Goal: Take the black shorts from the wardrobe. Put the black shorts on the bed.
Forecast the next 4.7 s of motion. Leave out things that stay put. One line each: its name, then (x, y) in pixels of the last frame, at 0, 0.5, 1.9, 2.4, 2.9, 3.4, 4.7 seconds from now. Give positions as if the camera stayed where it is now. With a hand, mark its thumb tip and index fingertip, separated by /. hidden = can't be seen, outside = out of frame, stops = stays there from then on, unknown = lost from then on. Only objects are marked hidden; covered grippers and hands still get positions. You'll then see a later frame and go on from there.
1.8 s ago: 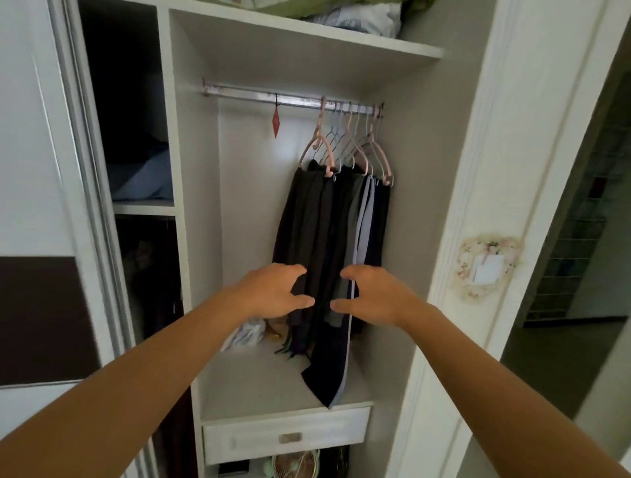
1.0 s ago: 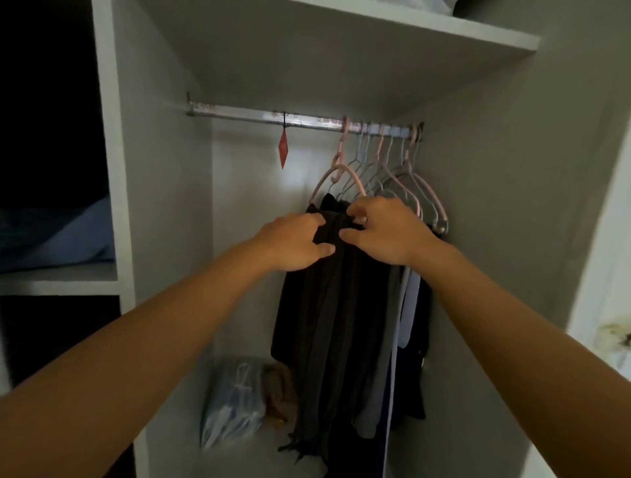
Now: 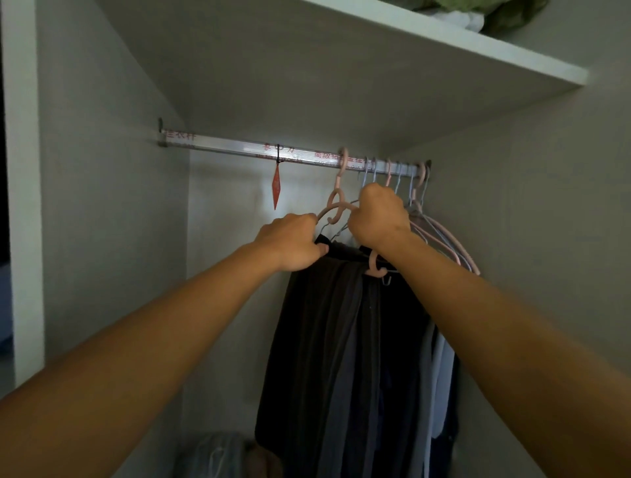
black shorts on a pink hanger: (323, 350) (334, 340) outside hidden hidden hidden hidden
left hand: (329, 244)/(315, 221) (333, 238)/(320, 223) (627, 384)/(621, 393) unknown
right hand: (360, 214)/(365, 214) (398, 200)/(415, 216) unknown

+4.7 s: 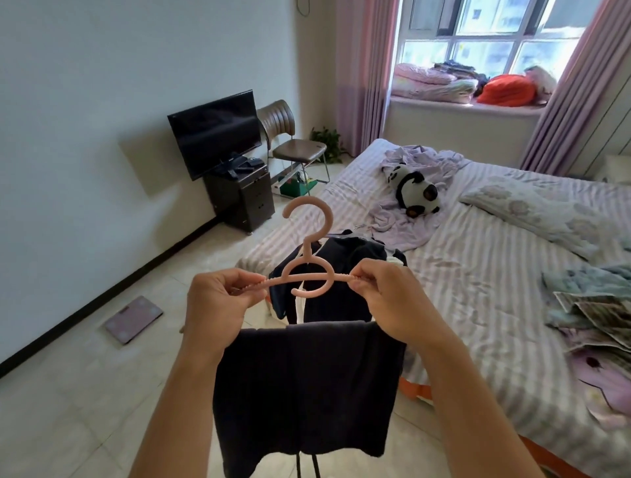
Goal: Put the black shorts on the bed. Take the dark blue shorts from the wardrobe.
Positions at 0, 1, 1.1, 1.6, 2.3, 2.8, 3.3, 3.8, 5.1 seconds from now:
black shorts on a pink hanger: (308, 389) (341, 249) (342, 246) (348, 243) (353, 270) (352, 280) (351, 273) (329, 283) (329, 283)
left hand: (269, 291)/(268, 280) (322, 206)/(325, 199) (325, 203)/(327, 195) (338, 194)/(341, 189) (347, 235)/(345, 213) (348, 241)/(344, 225) (349, 236)/(346, 223) (331, 207)/(329, 196) (206, 261)/(154, 234)
right hand: (350, 279)/(349, 286) (367, 206)/(365, 206) (367, 202)/(365, 202) (373, 194)/(372, 197) (372, 221)/(371, 225) (358, 237)/(371, 230) (358, 234)/(367, 226) (340, 195)/(347, 194) (232, 235)/(209, 203)

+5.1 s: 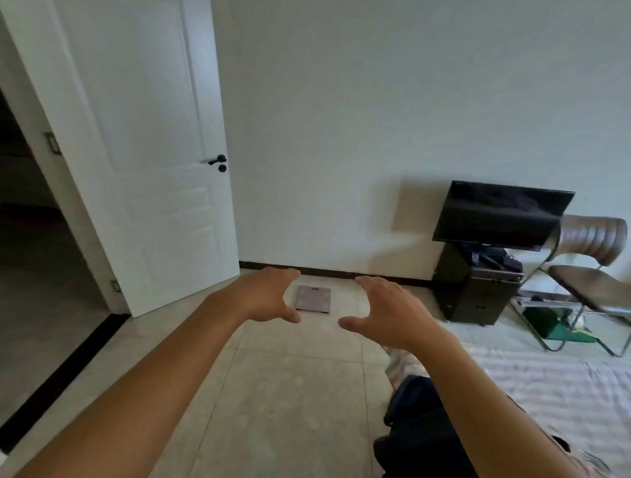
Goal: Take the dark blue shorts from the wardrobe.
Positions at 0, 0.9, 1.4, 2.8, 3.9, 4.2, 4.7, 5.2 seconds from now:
left hand: (303, 317)/(300, 267) outside outside unknown
right hand: (335, 318)/(353, 277) outside outside unknown

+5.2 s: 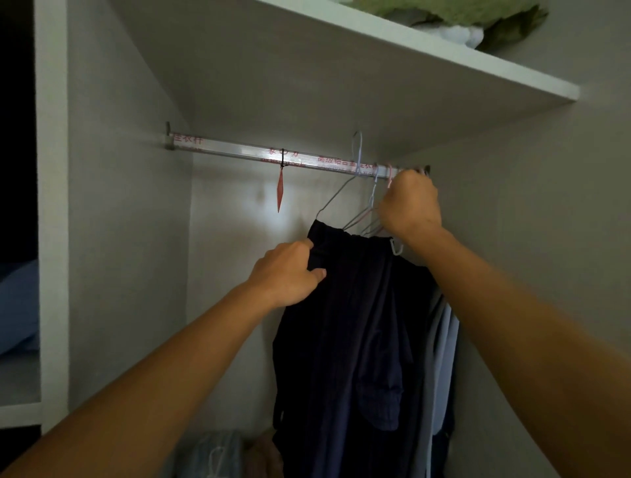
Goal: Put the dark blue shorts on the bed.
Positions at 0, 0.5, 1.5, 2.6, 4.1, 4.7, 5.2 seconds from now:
dark blue shorts on a wire hanger: (340, 330) (355, 358) outside hidden hidden hidden hidden
left hand: (324, 268)/(312, 246) (335, 251)/(322, 233) (514, 313)/(525, 329) unknown
right hand: (402, 198)/(398, 204) (422, 222)/(436, 245) outside unknown

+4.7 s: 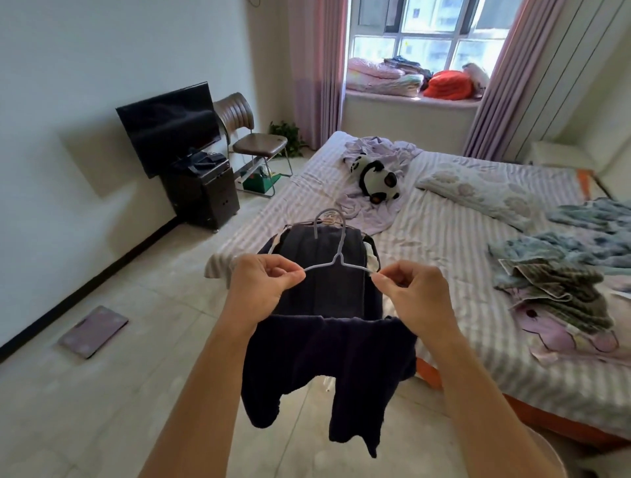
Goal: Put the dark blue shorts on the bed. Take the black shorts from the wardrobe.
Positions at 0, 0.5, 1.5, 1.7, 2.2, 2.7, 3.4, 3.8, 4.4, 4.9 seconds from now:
dark blue shorts on a wire hanger: (327, 357) (328, 260) (315, 206) (318, 210) (322, 232) (324, 253) (312, 251) stops
left hand: (304, 274)/(303, 273) (312, 209)/(312, 206) (306, 174)/(307, 171) (310, 177)/(312, 173) (319, 209)/(314, 192) (325, 227)/(316, 215) (323, 208)/(315, 200) (310, 176)/(305, 166) (275, 149)/(262, 135) (255, 175)/(219, 161)
right hand: (372, 275)/(375, 281) (359, 216)/(361, 219) (336, 177)/(336, 177) (338, 178)/(338, 179) (339, 196)/(339, 198) (336, 219)/(340, 219) (326, 206)/(333, 204) (313, 173)/(319, 168) (287, 147)/(289, 132) (265, 166)/(249, 145)

